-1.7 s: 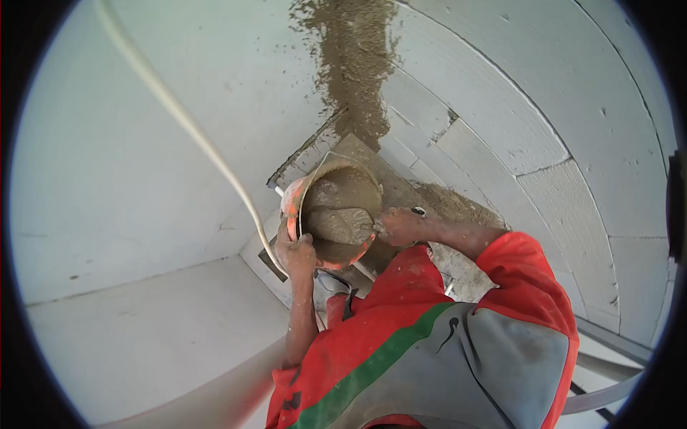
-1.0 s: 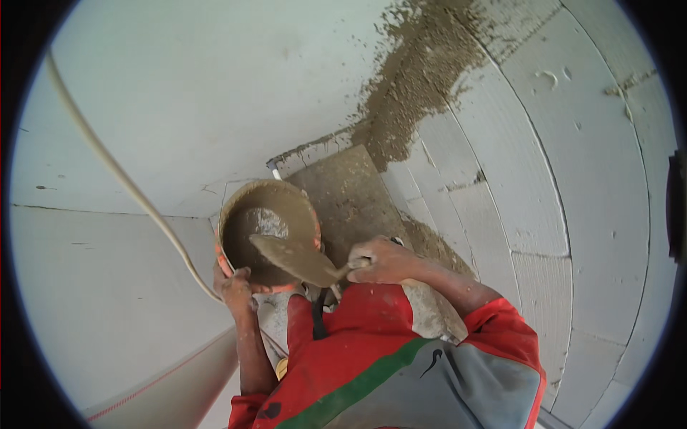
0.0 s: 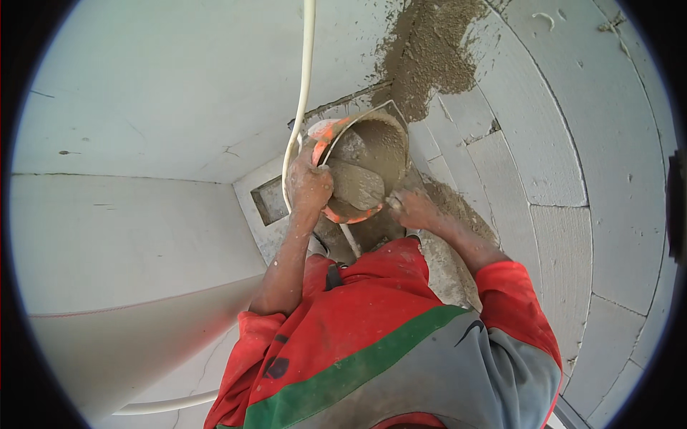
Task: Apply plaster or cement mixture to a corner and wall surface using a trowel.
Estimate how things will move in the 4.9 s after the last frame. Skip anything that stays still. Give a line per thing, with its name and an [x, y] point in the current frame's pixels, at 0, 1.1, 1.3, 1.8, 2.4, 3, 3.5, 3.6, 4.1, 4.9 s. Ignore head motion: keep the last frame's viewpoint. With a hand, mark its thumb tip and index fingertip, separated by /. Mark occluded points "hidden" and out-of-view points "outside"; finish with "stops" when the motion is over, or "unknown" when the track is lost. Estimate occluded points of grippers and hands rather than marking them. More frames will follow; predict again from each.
orange mortar bucket: [360, 166] [300, 183] [341, 167] [352, 158] [271, 197] [363, 187] [368, 193] [352, 193] [283, 215] [383, 189]
wooden-handled trowel: [367, 190] [433, 144] [392, 155] [373, 167] [420, 144] [402, 171] [375, 205] [366, 202] [395, 184] [420, 184]
left hand: [320, 167]/[313, 139] [271, 200]/[259, 183] [309, 174]/[296, 146] [316, 169]/[307, 147] [247, 222]/[233, 209] [331, 191]/[323, 166] [333, 203]/[330, 188] [314, 208]/[308, 193] [270, 235]/[254, 230] [366, 173]/[359, 156]
right hand: [395, 204]/[394, 191] [458, 163]/[455, 155] [411, 166]/[406, 153] [399, 187]/[402, 172] [415, 154]/[423, 152] [412, 183]/[412, 176] [404, 220]/[407, 215] [396, 216]/[399, 210] [379, 186]/[381, 184] [434, 207]/[433, 194]

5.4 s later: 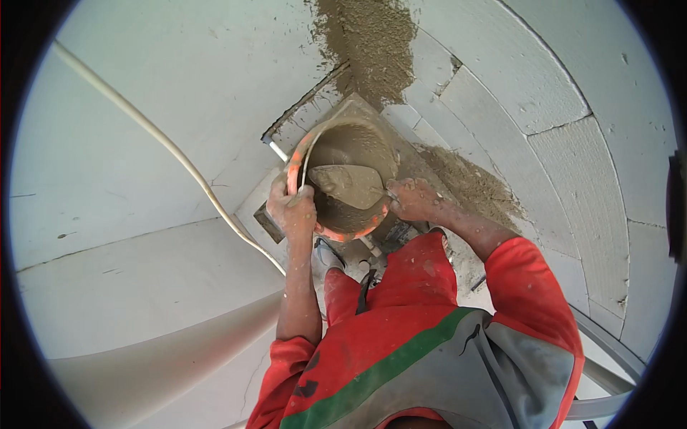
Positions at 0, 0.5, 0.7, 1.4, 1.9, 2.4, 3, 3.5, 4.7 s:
orange mortar bucket: [343, 177] [279, 228] [278, 242] [349, 171] [356, 159] [285, 218] [294, 214] [338, 150] [267, 202]
wooden-handled trowel: [362, 188] [322, 226] [387, 159] [388, 149] [373, 171] [326, 212] [408, 181] [381, 142] [311, 218]
left hand: [305, 186]/[294, 173] [269, 255]/[253, 252] [267, 262]/[251, 262] [334, 173]/[322, 148] [322, 177]/[312, 162] [269, 244]/[253, 241] [280, 239]/[264, 234] [313, 163]/[304, 131] [250, 239]/[238, 234]
right hand: [393, 202]/[394, 190] [353, 221]/[352, 214] [377, 161]/[380, 165] [404, 154]/[400, 143] [405, 186]/[407, 177] [361, 212]/[363, 206] [429, 193]/[429, 189] [397, 153]/[391, 139] [351, 225]/[351, 210]

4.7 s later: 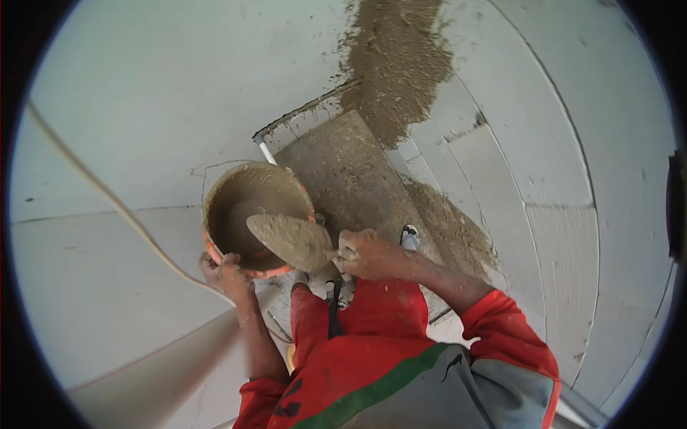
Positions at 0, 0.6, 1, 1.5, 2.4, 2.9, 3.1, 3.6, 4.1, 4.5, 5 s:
orange mortar bucket: [258, 218] [277, 217] [335, 190] [401, 210] [248, 237] [275, 219] [323, 182] [319, 186] [324, 190] stops
wooden-handled trowel: [304, 246] [447, 194] [367, 193] [391, 193] [364, 281] [399, 230] [384, 214] [350, 148] [342, 131] [363, 161] [374, 162]
left hand: [235, 255]/[220, 246] [247, 241]/[230, 226] [287, 195]/[278, 158] [355, 207]/[389, 160] [220, 255]/[204, 245] [250, 246]/[236, 238] [299, 200]/[289, 192] [306, 198]/[295, 192] stops
right hand: [345, 261]/[346, 245] [481, 224]/[478, 205] [382, 201]/[384, 189] [414, 220]/[411, 200] [394, 291]/[390, 279] [397, 235]/[399, 232] [380, 217]/[386, 211] [352, 152]/[352, 156] [337, 133]/[339, 135] [361, 166]/[359, 170] [374, 175]/[380, 175]

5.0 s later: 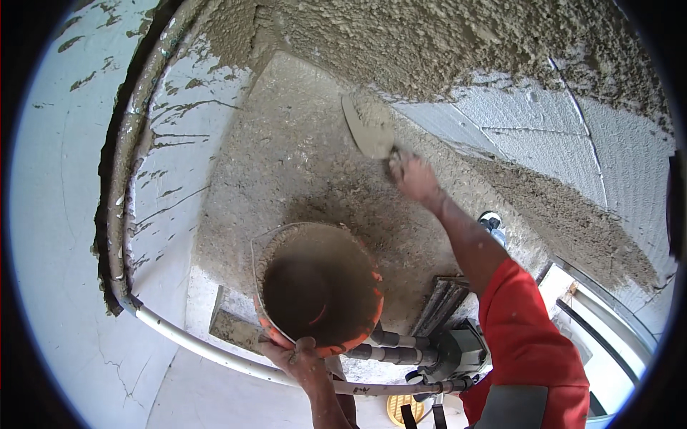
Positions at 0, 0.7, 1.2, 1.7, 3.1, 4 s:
orange mortar bucket: [319, 290] [363, 333] outside outside [251, 407] [275, 414]
wooden-handled trowel: [377, 134] [448, 180] [492, 287] [301, 99] [275, 107] [387, 221]
left hand: [306, 340]/[281, 329] [344, 379]/[311, 366] outside outside outside outside
right hand: [392, 162]/[401, 153] [475, 230]/[489, 197] [544, 307]/[553, 268] [363, 108]/[384, 95] [257, 125]/[264, 133] [446, 267]/[445, 232]

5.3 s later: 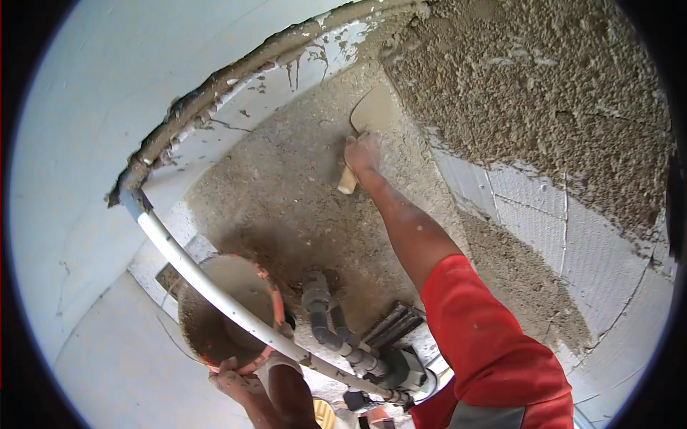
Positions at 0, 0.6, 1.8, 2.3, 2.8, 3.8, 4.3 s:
orange mortar bucket: [231, 313] [241, 294] [249, 301] [257, 299] [257, 287] [257, 289] [256, 294]
wooden-handled trowel: [369, 121] [369, 97] [500, 89] [415, 161] [356, 113] [414, 291] [486, 199]
left hand: [227, 365]/[223, 359] [231, 342]/[211, 333] [244, 348]/[226, 341] [248, 345]/[230, 337] [244, 336]/[224, 322] [243, 336]/[222, 324] [248, 337]/[230, 329]
right hand: [349, 136]/[364, 134] [353, 114]/[361, 115] [543, 187]/[527, 174] [428, 177]/[436, 173] [328, 129]/[353, 124] [456, 307]/[455, 288] [509, 217]/[511, 208]

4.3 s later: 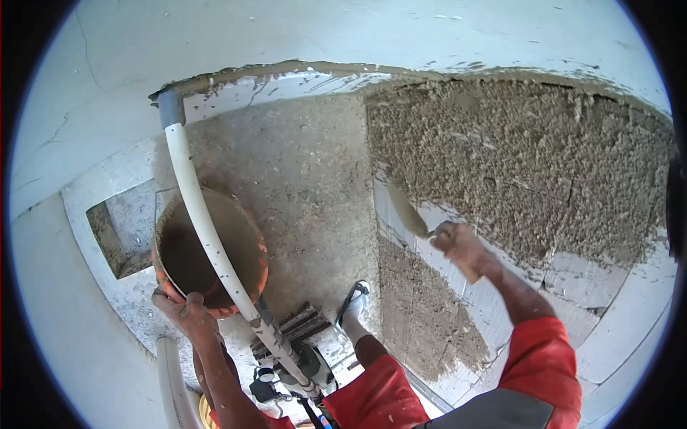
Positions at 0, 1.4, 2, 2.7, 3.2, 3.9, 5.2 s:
orange mortar bucket: [211, 252] [225, 239] [235, 243] [221, 247] [220, 249] [220, 242] [222, 239]
wooden-handled trowel: [416, 223] [361, 122] [438, 138] [444, 156] [362, 195] [334, 149] [319, 126]
left hand: [194, 294]/[173, 283] [194, 261]/[175, 256] [205, 276]/[187, 258] [198, 286]/[176, 269] [200, 291]/[175, 271] [189, 267]/[166, 260] [197, 269]/[172, 246]
right hand: [432, 238]/[434, 234] [345, 133]/[350, 137] [423, 180]/[434, 174] [461, 230]/[454, 229] [365, 216]/[369, 208] [323, 157]/[321, 158] [321, 131]/[309, 133]

